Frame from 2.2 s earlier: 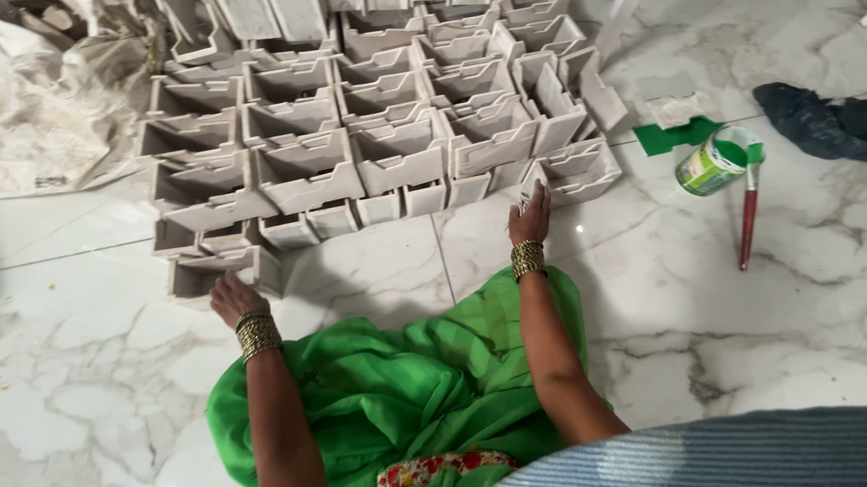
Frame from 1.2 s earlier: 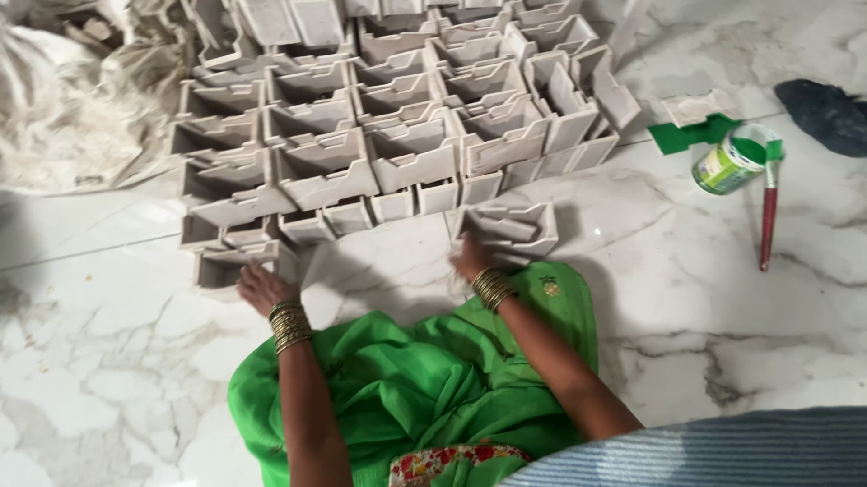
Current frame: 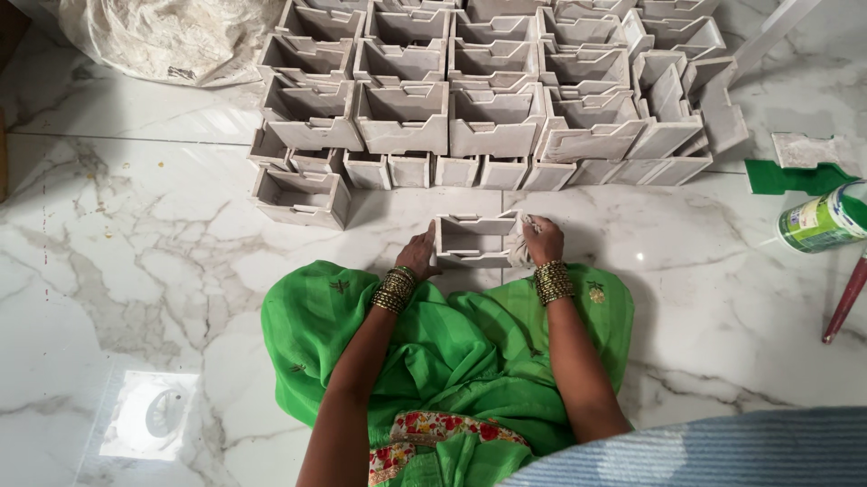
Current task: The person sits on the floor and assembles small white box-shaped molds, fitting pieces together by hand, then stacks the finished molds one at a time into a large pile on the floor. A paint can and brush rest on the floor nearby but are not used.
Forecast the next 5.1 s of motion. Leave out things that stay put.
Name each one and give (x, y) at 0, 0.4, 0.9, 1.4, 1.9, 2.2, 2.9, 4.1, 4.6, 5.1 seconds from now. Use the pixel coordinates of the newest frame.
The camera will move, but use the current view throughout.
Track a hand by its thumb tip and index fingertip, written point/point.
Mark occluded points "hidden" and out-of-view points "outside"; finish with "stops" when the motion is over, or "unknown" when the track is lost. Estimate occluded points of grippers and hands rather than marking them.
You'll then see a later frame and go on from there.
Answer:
white box-shaped mold: (477, 241) (474, 239) (464, 239) (454, 243) (453, 212) (427, 205) (436, 213) (432, 226) (444, 218) (436, 223)
small whitish rag: (520, 241) (517, 240) (508, 243) (502, 244) (522, 237) (509, 241) (465, 191) (436, 206) (437, 228) (437, 198)
left hand: (449, 273)/(439, 206) (453, 262)/(432, 196) (472, 255)/(484, 227) (476, 255)/(475, 249) (462, 226)/(447, 203) (449, 215)/(443, 207) (475, 235)/(460, 212) (492, 235)/(481, 195) stops
right hand: (517, 209)/(525, 201) (515, 208)/(520, 200) (502, 211)/(506, 203) (489, 217)/(492, 206) (523, 203)/(523, 194) (506, 208)/(503, 199) (459, 183)/(465, 161) (425, 218)/(425, 190) (425, 236)/(423, 222) (423, 195)/(422, 189)

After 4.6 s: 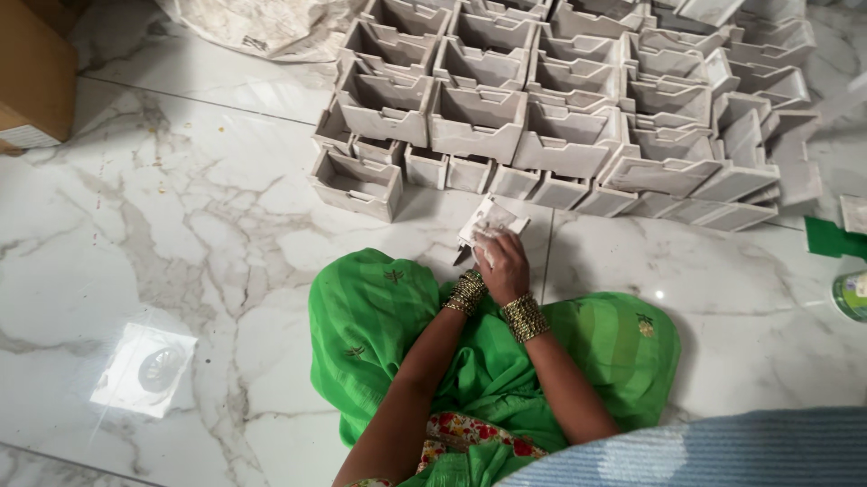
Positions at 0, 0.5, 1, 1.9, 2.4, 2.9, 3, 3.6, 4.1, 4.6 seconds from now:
small whitish rag: (488, 237) (492, 207) (488, 217) (485, 213) (497, 215) (521, 219) (516, 231) (515, 225) (512, 216) (509, 236)
left hand: (538, 245)/(535, 221) (533, 245)/(530, 216) (533, 246)/(536, 222) (529, 241)/(535, 221) (531, 247)/(531, 222) (520, 239)/(526, 217) (528, 241)/(529, 222) (531, 235)/(522, 211) (537, 229)/(521, 200) (535, 227)/(530, 209)
right hand: (474, 243)/(475, 228) (478, 202)/(479, 195) (477, 218)/(476, 212) (470, 214)/(467, 208) (485, 213)/(485, 211) (514, 208)/(514, 203) (507, 225)/(506, 218) (507, 221)/(507, 219) (503, 210)/(505, 206) (501, 234)/(501, 228)

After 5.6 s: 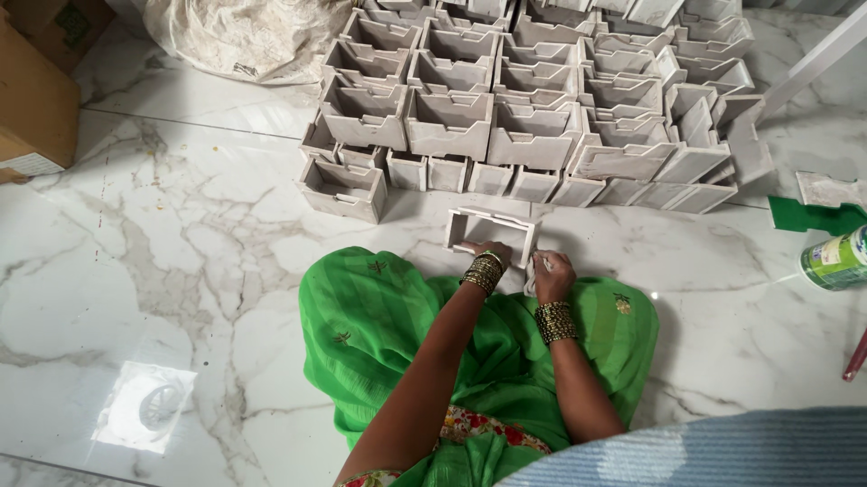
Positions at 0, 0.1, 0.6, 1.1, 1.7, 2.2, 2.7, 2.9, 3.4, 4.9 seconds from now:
white box-shaped mold: (490, 235) (486, 238) (467, 224) (438, 209) (418, 200) (414, 203) (411, 198) (411, 196) (427, 196) (427, 196)
small whitish rag: (534, 275) (530, 271) (517, 272) (518, 275) (515, 277) (517, 278) (517, 276) (515, 275) (514, 279) (515, 266)
left hand: (512, 258)/(509, 254) (500, 263)/(492, 257) (485, 234)/(484, 235) (456, 216)/(455, 223) (436, 206)/(434, 215) (430, 208)/(430, 216) (434, 198)/(438, 204) (426, 199)/(440, 173) (322, 167)/(261, 174) (333, 165)/(300, 201)
right hand: (532, 243)/(535, 240) (524, 243)/(529, 240) (510, 247)/(513, 239) (507, 252)/(511, 245) (507, 257)/(510, 250) (508, 258)/(511, 250) (508, 256)/(511, 249) (505, 256)/(508, 249) (503, 261)/(506, 255) (506, 248)/(510, 244)

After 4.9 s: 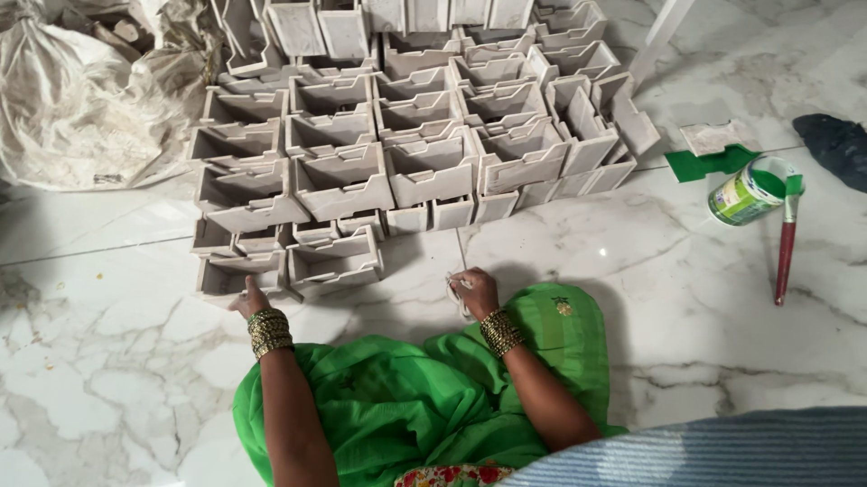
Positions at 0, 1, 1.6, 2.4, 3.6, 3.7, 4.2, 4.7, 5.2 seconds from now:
white box-shaped mold: (247, 38) (247, 38) (251, 11) (247, 18) (231, 11) outside (203, 162) (399, 286) (426, 280)
small whitish rag: (459, 292) (449, 258) (450, 269) (453, 272) (457, 270) (456, 269) (445, 250) (480, 269) (487, 273)
left hand: (239, 251)/(216, 297) (315, 86)/(315, 45) (294, 0)/(288, 17) (295, 61)/(263, 42) (235, 16)/(233, 22) (208, 11)/(203, 10) (208, 237)/(220, 242) (394, 321)/(398, 302) (422, 292)/(427, 272)
right hand: (445, 277)/(447, 271) (438, 256)/(446, 247) (443, 271)/(448, 261) (448, 274)/(452, 264) (453, 272)/(459, 256) (452, 269)/(457, 255) (441, 242)/(445, 228) (458, 232)/(447, 235) (459, 259)/(469, 242)

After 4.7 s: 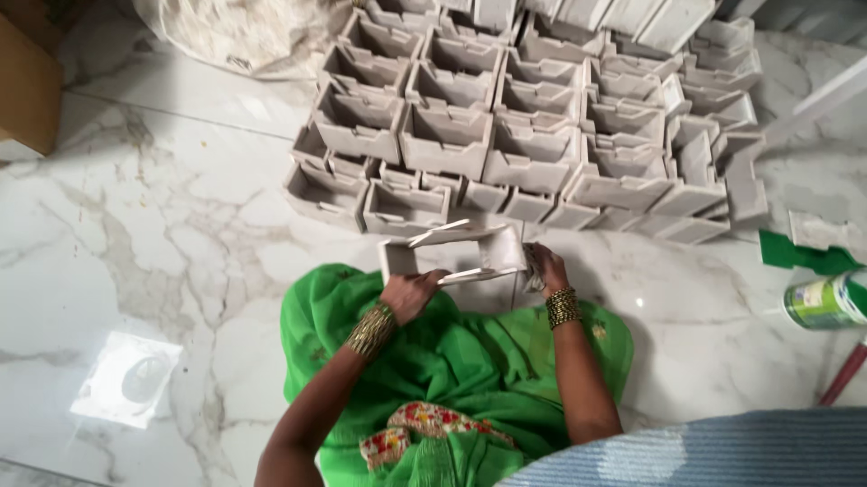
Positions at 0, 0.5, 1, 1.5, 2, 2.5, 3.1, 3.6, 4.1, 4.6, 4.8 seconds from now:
white box-shaped mold: (454, 256) (480, 260) (482, 265) (478, 262) (478, 268) (480, 270) (477, 257) (474, 269) stops
small whitish rag: (532, 271) (537, 277) (535, 276) (522, 285) (525, 289) (531, 284) (532, 274) (535, 276) (515, 275) (488, 278) (478, 294)
left hand: (436, 285)/(445, 270) (469, 270)/(481, 253) (446, 262)/(448, 216) (450, 253)/(432, 200) (463, 269)/(436, 223) (481, 261)/(480, 230) (482, 259)/(487, 239) (481, 279)/(479, 280) (495, 254)/(490, 258) (474, 248)/(458, 250) (468, 245)/(464, 241)
right hand: (526, 229)/(514, 227) (517, 253)/(532, 241) (521, 246)/(538, 240) (523, 232)/(524, 230) (503, 254)/(521, 234) (526, 251)/(546, 229) (531, 247)/(547, 229) (536, 252)/(550, 235) (510, 257)/(518, 248) (477, 282)/(487, 265) (469, 291)/(471, 282)

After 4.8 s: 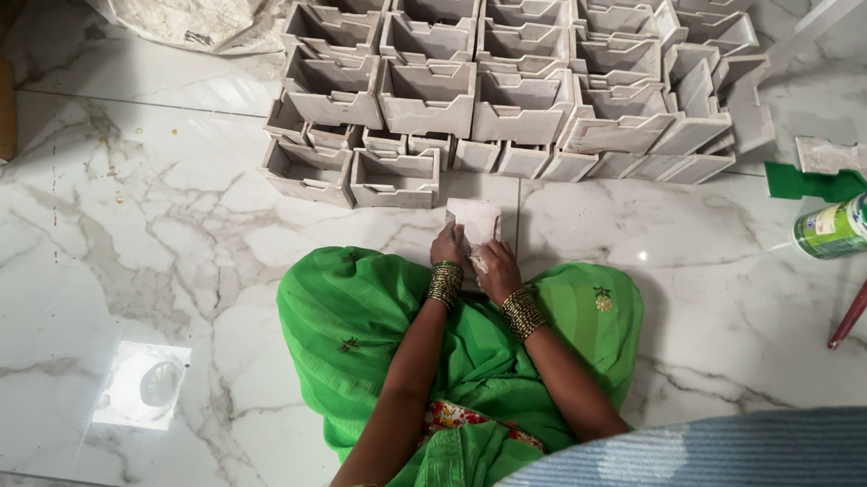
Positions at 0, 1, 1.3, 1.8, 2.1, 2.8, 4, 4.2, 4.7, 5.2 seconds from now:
white box-shaped mold: (474, 233) (475, 231) (475, 230) (475, 257) (483, 227) (478, 224) (487, 226) (484, 235) (473, 216) (478, 228)
small whitish rag: (478, 258) (483, 232) (485, 225) (483, 230) (482, 234) (475, 214) (479, 256) (502, 241) (506, 254) (521, 234)
left hand: (463, 210)/(459, 207) (494, 150)/(491, 160) (654, 58)/(652, 71) (485, 161)/(478, 176) (458, 216)/(456, 232) (465, 210)/(459, 225) (470, 209)/(461, 225) (487, 233)/(466, 224) (500, 240)/(490, 215) (514, 249)/(515, 216)
right hand: (469, 257)/(470, 247) (468, 208)/(470, 203) (479, 203)/(483, 197) (467, 222)/(470, 211) (472, 227)/(473, 216) (465, 210)/(467, 201) (474, 254)/(471, 245) (493, 227)/(499, 220) (502, 218)/(507, 211) (510, 223)/(515, 213)

